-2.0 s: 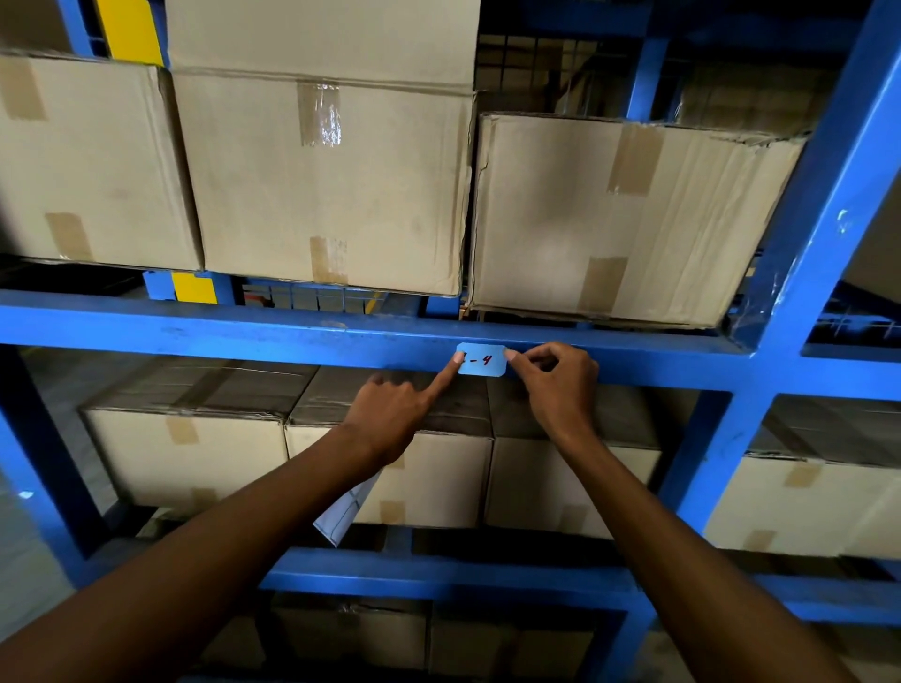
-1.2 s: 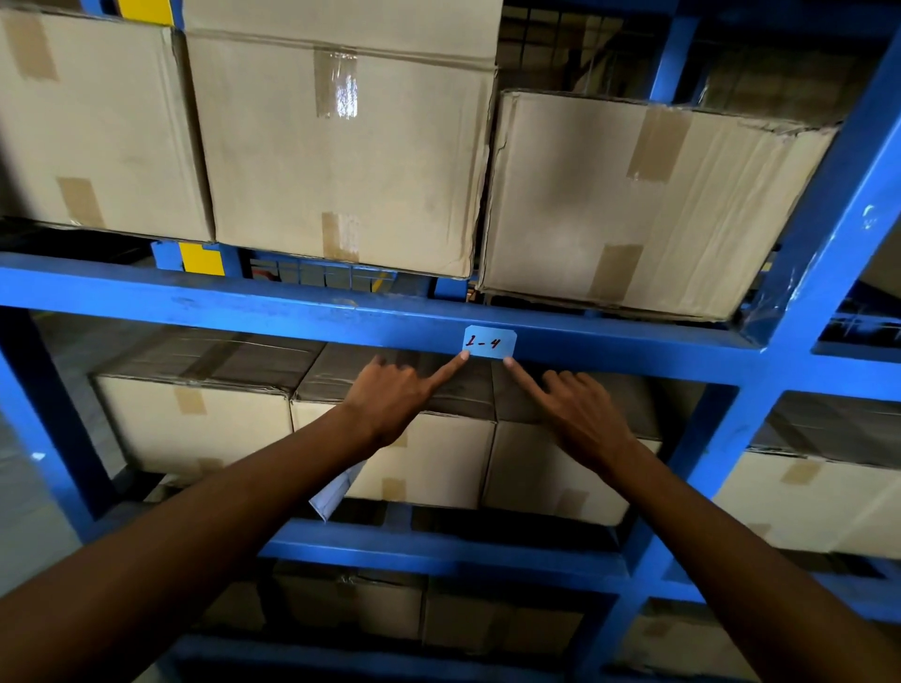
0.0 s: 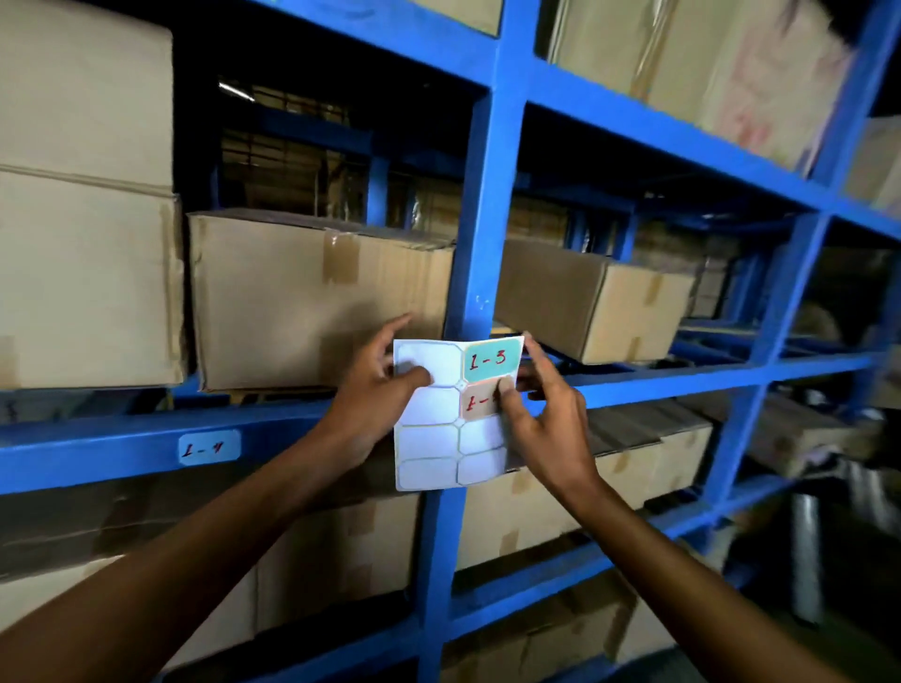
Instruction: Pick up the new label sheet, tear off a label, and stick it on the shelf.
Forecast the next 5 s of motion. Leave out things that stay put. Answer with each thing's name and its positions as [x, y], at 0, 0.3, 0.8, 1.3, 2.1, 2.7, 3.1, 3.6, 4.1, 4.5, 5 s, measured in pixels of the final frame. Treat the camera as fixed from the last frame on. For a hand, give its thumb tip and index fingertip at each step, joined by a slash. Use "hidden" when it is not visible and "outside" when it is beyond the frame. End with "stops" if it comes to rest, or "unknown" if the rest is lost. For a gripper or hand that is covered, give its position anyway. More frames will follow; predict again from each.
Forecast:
white label backing sheet: [455, 413] [513, 374] [503, 365] [542, 409] [658, 411] [695, 422] [707, 429] [692, 423] [663, 419] stops
teal label marked 1-3: [491, 359] [545, 313] [541, 310] [540, 342] [659, 343] [695, 340] [705, 338] [689, 332] [672, 330] stops
beige label marked 1-5: [484, 399] [540, 355] [535, 351] [549, 383] [667, 384] [705, 386] [716, 387] [701, 382] [678, 380] stops
left hand: [428, 376]/[422, 314] [485, 330]/[492, 284] [492, 320]/[502, 289] [534, 348]/[554, 294] [658, 344]/[672, 297] [705, 343]/[719, 292] [715, 339]/[730, 290] [697, 333]/[713, 279] [690, 329]/[699, 280] stops
right hand: [505, 379]/[525, 330] [562, 334]/[586, 281] [562, 319]/[564, 287] [561, 346]/[570, 305] [677, 346]/[674, 317] [714, 336]/[704, 316] [723, 335]/[719, 317] [709, 330]/[705, 312] [686, 328]/[682, 315] [685, 330]/[682, 313] [689, 332]/[689, 318]

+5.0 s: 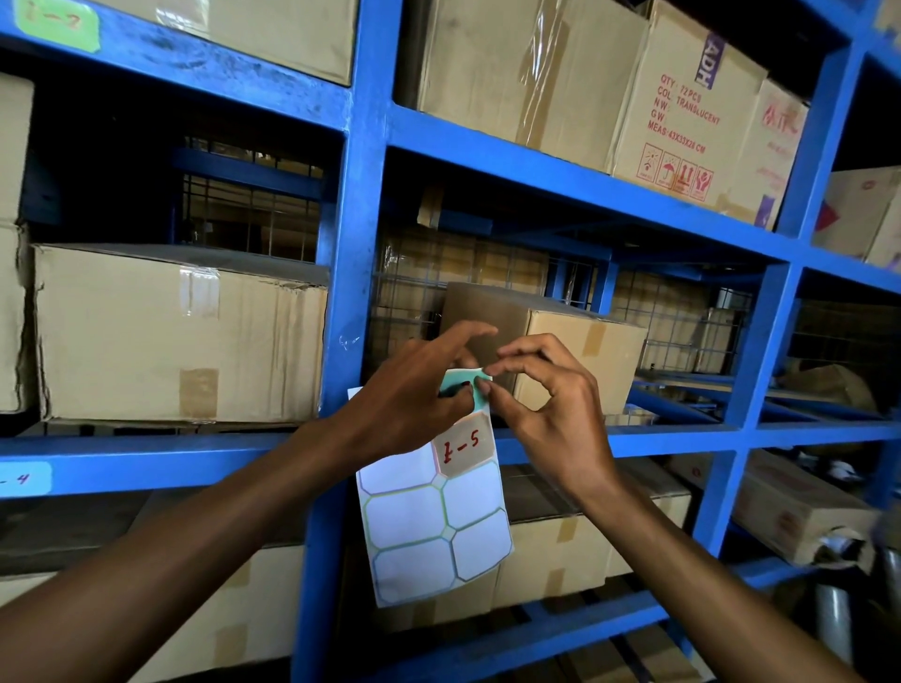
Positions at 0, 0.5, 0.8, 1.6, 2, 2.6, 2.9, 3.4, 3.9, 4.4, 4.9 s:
white label backing sheet: [435, 487] [444, 485] [421, 484] [442, 428] [457, 417] [439, 449] [438, 459] [450, 466] [433, 471] [454, 448] [441, 470]
teal label marked 1-3: [465, 384] [471, 381] [462, 392] [461, 353] [465, 362] [468, 383] [462, 395] [458, 381] [440, 383] [444, 370] [424, 398]
beige label marked 1-5: [463, 445] [470, 442] [454, 449] [458, 413] [463, 417] [453, 426] [464, 440] [470, 426] [453, 426] [465, 413] [451, 434]
left hand: [479, 384]/[495, 328] [483, 379]/[500, 323] [472, 388]/[498, 334] [478, 365]/[481, 362] [480, 379]/[474, 381] [453, 366]/[462, 338] [456, 377]/[473, 352] [457, 363]/[463, 336] [438, 364]/[438, 348] [431, 390]/[437, 355] [419, 404]/[445, 365]
right hand: [485, 385]/[482, 368] [489, 380]/[487, 355] [493, 377]/[480, 370] [493, 369]/[476, 368] [481, 378]/[466, 387] [501, 372]/[482, 378] [496, 375]/[483, 376] [481, 366]/[479, 355] [464, 371]/[463, 358] [462, 367]/[470, 362] [444, 396]/[439, 383]

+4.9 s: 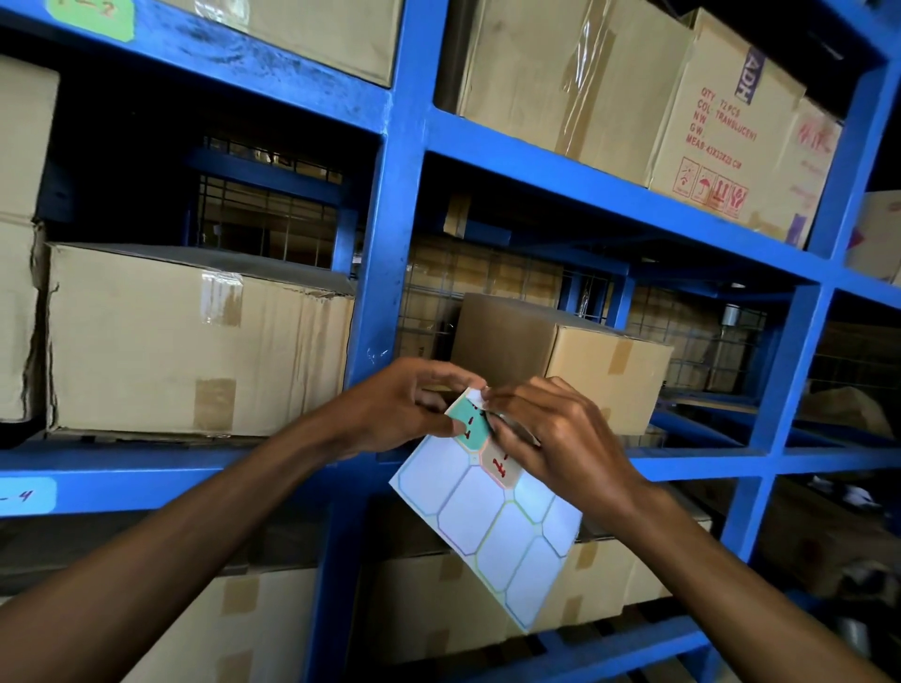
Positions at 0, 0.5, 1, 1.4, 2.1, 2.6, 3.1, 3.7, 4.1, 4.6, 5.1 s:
white label backing sheet: [490, 504] [450, 453] [467, 359] [523, 298] [507, 274] [507, 276] [506, 279] [505, 278] [504, 277] [500, 264] [500, 257]
teal label marked 1-3: [470, 423] [510, 376] [603, 240] [600, 186] stops
beige label marked 1-5: [500, 463] [468, 417] [501, 328] [518, 300] [540, 264] [541, 267] [539, 268] [538, 269] [537, 267] [531, 259] [532, 249]
left hand: [464, 429]/[494, 387] [433, 420]/[461, 357] [518, 258]/[521, 276] [591, 222]/[615, 172] [575, 209]/[601, 165] [578, 213]/[600, 169] [575, 216]/[597, 170] [574, 217]/[597, 170] [573, 218]/[596, 171] [574, 212]/[586, 180] [571, 204]/[600, 158]
right hand: [492, 421]/[486, 407] [527, 366]/[524, 364] [623, 239]/[615, 240] [613, 192]/[613, 187] [609, 188]/[608, 185] [611, 187]/[611, 182] [607, 186]/[611, 183] [602, 185]/[609, 181] [603, 187]/[609, 183] [618, 188]/[627, 165] [611, 208]/[622, 168]

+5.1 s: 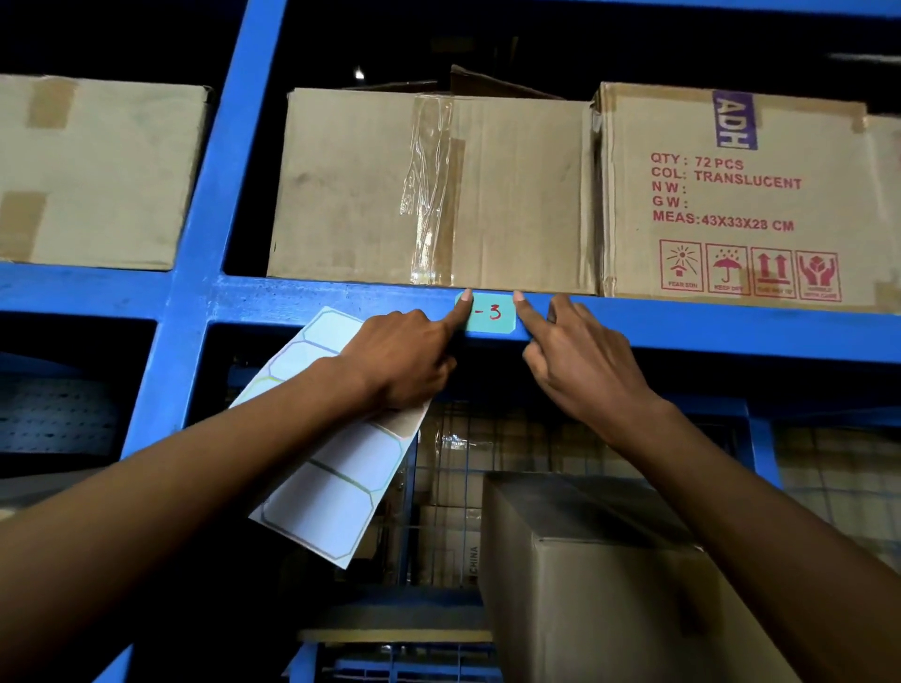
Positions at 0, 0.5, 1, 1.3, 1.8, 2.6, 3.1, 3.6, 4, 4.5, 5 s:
white label backing sheet: [332, 444] [331, 532] [367, 642] outside outside outside outside outside outside outside outside
beige label marked 1-5: [401, 421] [388, 481] [403, 545] [346, 586] outside outside outside outside outside outside outside
left hand: [454, 343]/[475, 272] [414, 409]/[452, 320] [393, 425]/[393, 389] [332, 497]/[347, 484] [120, 533]/[176, 459] [70, 543]/[82, 506] outside outside outside outside outside
right hand: [524, 336]/[521, 277] [524, 372]/[514, 313] [424, 548]/[421, 496] [376, 560]/[339, 496] outside/[177, 577] unknown

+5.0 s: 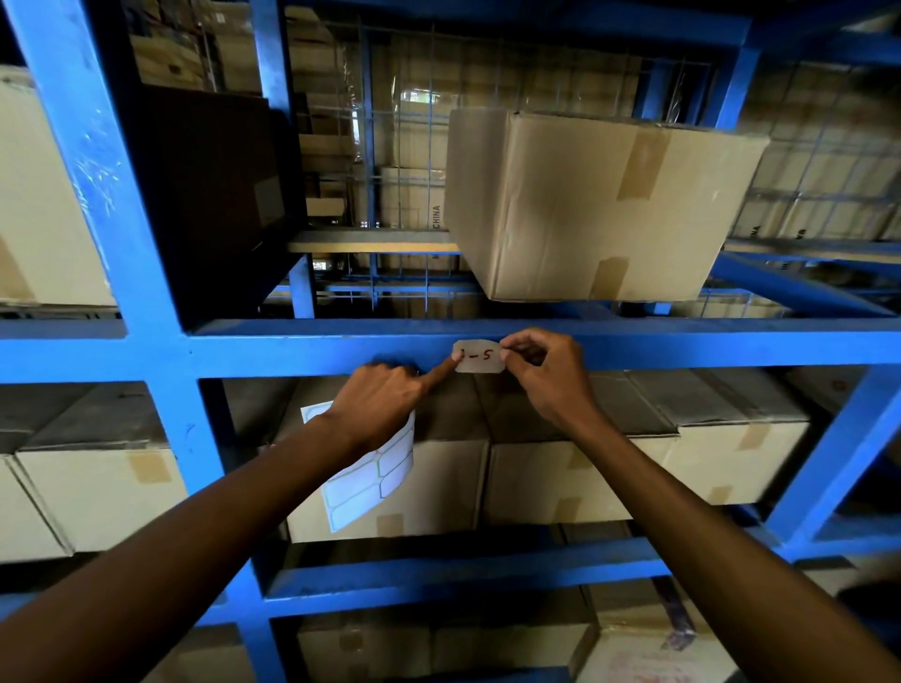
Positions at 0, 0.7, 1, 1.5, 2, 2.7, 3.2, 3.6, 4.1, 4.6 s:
white label backing sheet: [365, 465] [361, 469] [359, 470] [335, 471] [343, 461] [334, 510] outside hidden hidden hidden
left hand: [406, 379]/[458, 339] [407, 380]/[459, 340] [404, 380]/[458, 340] [402, 385]/[460, 355] [410, 385]/[459, 356] [388, 410]/[412, 346] [348, 589]/[379, 438] unknown
right hand: [503, 350]/[499, 342] [505, 350]/[511, 332] [512, 349]/[518, 335] [485, 355]/[506, 320] [492, 373]/[506, 318] [418, 479]/[406, 447] outside unknown

